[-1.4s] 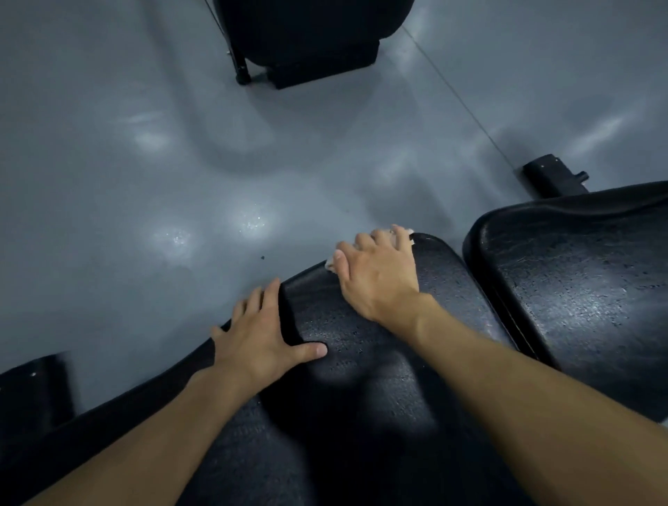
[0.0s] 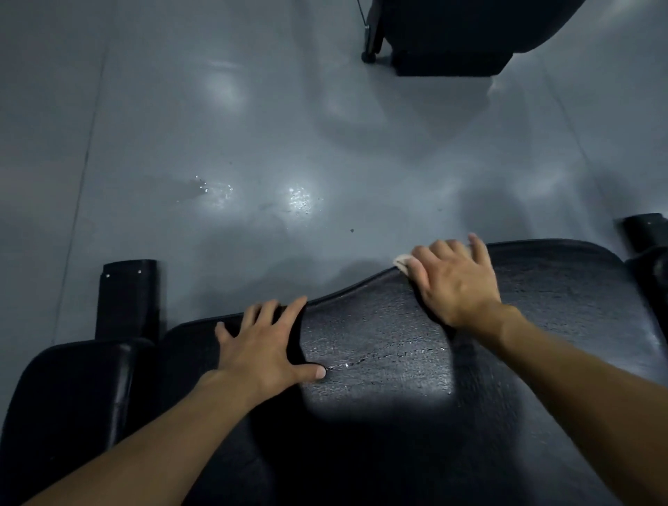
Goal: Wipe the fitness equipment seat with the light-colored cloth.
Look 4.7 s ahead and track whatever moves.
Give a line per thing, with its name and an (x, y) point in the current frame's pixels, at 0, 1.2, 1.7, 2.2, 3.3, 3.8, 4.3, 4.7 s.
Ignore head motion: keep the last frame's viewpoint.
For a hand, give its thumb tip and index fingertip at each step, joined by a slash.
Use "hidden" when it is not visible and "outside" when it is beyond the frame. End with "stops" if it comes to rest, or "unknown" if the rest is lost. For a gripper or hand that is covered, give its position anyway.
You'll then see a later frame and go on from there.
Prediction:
light-colored cloth: (407, 263) (274, 312) (193, 325) hidden (142, 492) outside (70, 483) outside
left hand: (327, 368)/(302, 289) (238, 401)/(205, 324) (216, 414)/(178, 335) (117, 416)/(121, 406) (84, 488)/(120, 467) (59, 494)/(86, 463) outside/(59, 471) outside/(49, 472)
right hand: (414, 259)/(420, 266) (257, 322)/(287, 308) (193, 336)/(216, 322) (137, 367)/(162, 347) outside/(154, 504) outside outside/(87, 445) (88, 352)/(119, 319)

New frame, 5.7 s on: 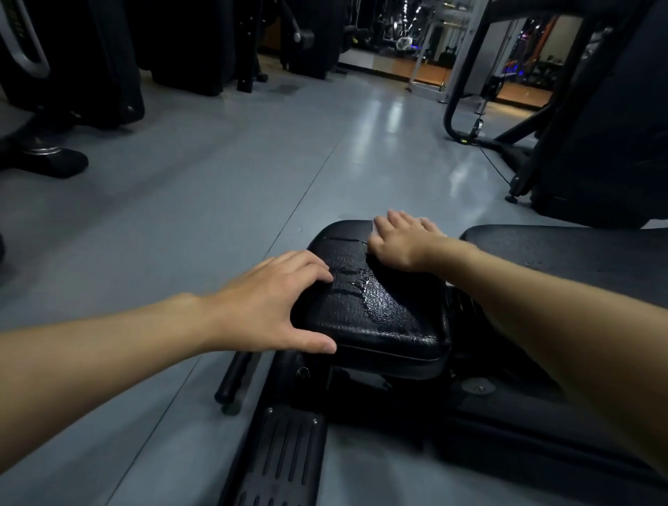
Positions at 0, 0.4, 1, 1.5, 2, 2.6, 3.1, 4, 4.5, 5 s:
light-colored cloth: (394, 284) (394, 259) (361, 238) (353, 270) (330, 256) (327, 273) (346, 254) (382, 236) (340, 237) (375, 255)
left hand: (338, 347)/(336, 277) (336, 346)/(333, 279) (326, 346)/(321, 279) (326, 350)/(310, 272) (324, 347)/(300, 265) (322, 346)/(288, 250) (328, 350)/(300, 249) (324, 349)/(314, 271) (328, 348)/(311, 272) (325, 348)/(306, 273)
right hand: (371, 235)/(378, 226) (356, 271)/(357, 243) (350, 245)/(352, 226) (327, 291)/(326, 254) (324, 248)/(322, 231) (285, 315)/(280, 276) (366, 219)/(362, 206) (373, 228)/(383, 220) (308, 253)/(310, 230) (344, 262)/(352, 230)

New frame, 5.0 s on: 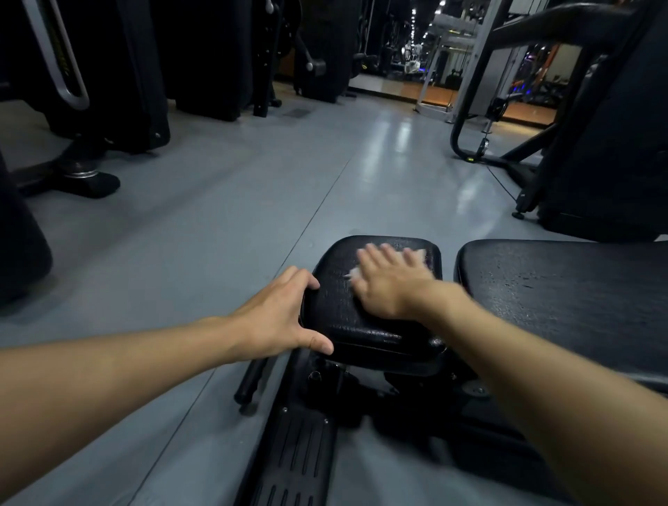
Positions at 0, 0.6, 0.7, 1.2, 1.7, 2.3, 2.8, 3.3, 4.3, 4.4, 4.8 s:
light-colored cloth: (381, 266) (394, 282) (362, 294) (402, 308) (422, 315) (428, 305) (428, 287) (425, 235) (431, 243) (413, 239) (426, 237)
left hand: (336, 347)/(319, 281) (337, 348)/(317, 269) (333, 344)/(317, 272) (339, 348)/(332, 282) (375, 307)/(378, 280) (375, 303)/(381, 284) (378, 279)/(379, 267) (412, 224)/(429, 215) (430, 235)/(419, 247) (415, 234)/(405, 246) (426, 234)/(426, 240)
right hand: (353, 272)/(360, 244) (367, 292)/(371, 260) (326, 312)/(331, 276) (371, 331)/(377, 306) (404, 344)/(426, 306) (386, 316)/(426, 290) (386, 300)/(429, 275) (397, 243)/(420, 235) (411, 269)/(434, 247) (409, 270)/(417, 244) (411, 270)/(429, 258)

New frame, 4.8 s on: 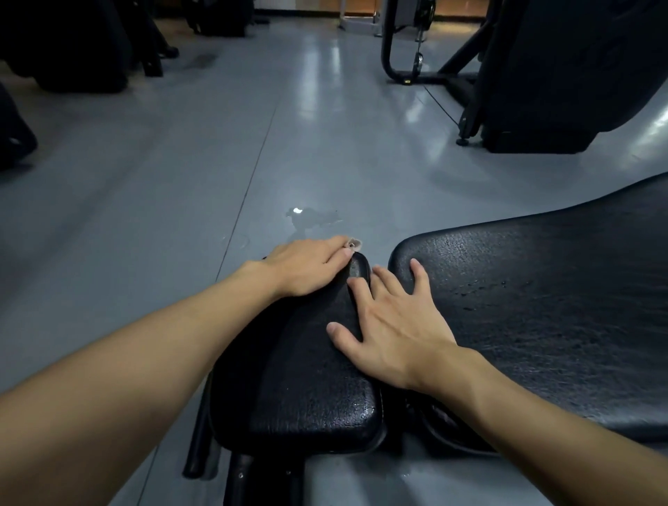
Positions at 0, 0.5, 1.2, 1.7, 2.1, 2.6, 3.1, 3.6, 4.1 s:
light-colored cloth: (351, 245) (272, 258) (247, 283) (234, 321) (236, 420) (265, 391) (271, 389) (364, 358) (341, 294)
left hand: (349, 245)/(353, 244) (266, 261)/(266, 275) (240, 291)/(248, 286) (226, 344)/(223, 317) (229, 459)/(207, 397) (261, 438)/(294, 393) (278, 436)/(300, 385) (375, 404)/(382, 346) (383, 344)/(369, 348)
right hand: (330, 318)/(355, 280) (328, 318)/(350, 272) (326, 322)/(338, 275) (325, 317)/(338, 274) (364, 356)/(356, 317) (372, 346)/(366, 315) (402, 334)/(391, 301) (431, 327)/(396, 292) (423, 333)/(397, 297)

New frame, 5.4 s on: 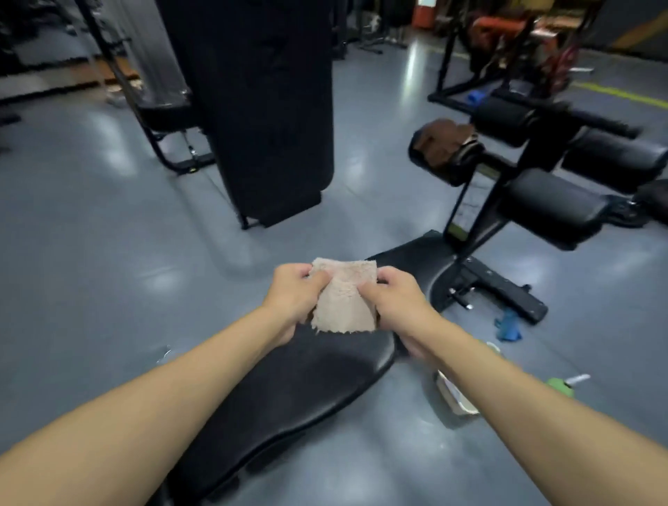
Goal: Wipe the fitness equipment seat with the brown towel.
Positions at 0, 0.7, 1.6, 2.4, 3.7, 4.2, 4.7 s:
light-colored cloth: (343, 295) (571, 180) (549, 207) (549, 207) hidden hidden hidden
brown towel: (443, 142) (443, 142) (443, 142) (440, 141) (441, 262) (444, 269) (430, 248)
left hand: (328, 274)/(321, 290) (581, 157)/(577, 148) (473, 128)/(478, 126) (438, 124)/(431, 130) (407, 264)/(403, 255) (415, 277)/(408, 261) (413, 277)/(407, 261)
right hand: (361, 290)/(356, 290) (605, 173)/(606, 173) (501, 138)/(496, 140) (442, 126)/(451, 129) (419, 264)/(425, 244) (431, 273)/(426, 258) (412, 247)/(411, 240)

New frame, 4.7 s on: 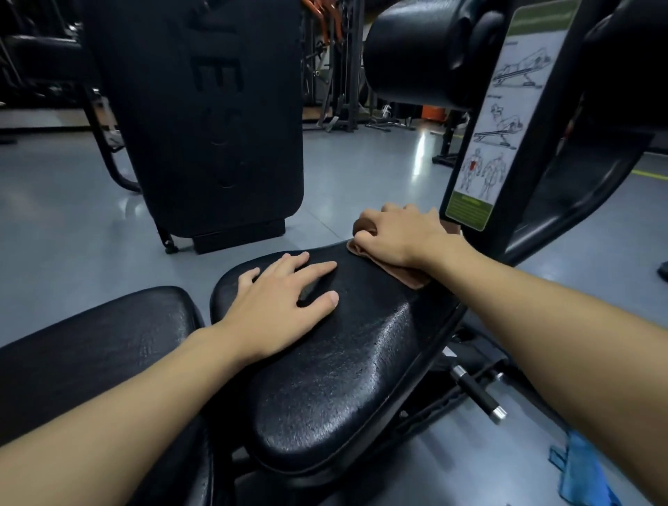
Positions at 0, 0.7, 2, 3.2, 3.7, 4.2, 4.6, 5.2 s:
brown towel: (402, 248) (419, 288) (369, 269) (313, 267) (347, 346) (282, 275) (281, 310) (278, 301)
left hand: (334, 292)/(335, 259) (318, 324)/(321, 283) (278, 348)/(285, 300) (241, 351)/(236, 298) (225, 348)/(224, 304) (213, 349)/(218, 293) (177, 349)/(185, 293) (178, 336)/(190, 306)
right hand: (357, 234)/(361, 227) (355, 283)/(351, 253) (308, 269)/(307, 248) (257, 271)/(262, 254) (278, 406)/(267, 332) (216, 285)/(223, 267) (211, 340)/(200, 311) (210, 318)/(210, 292)

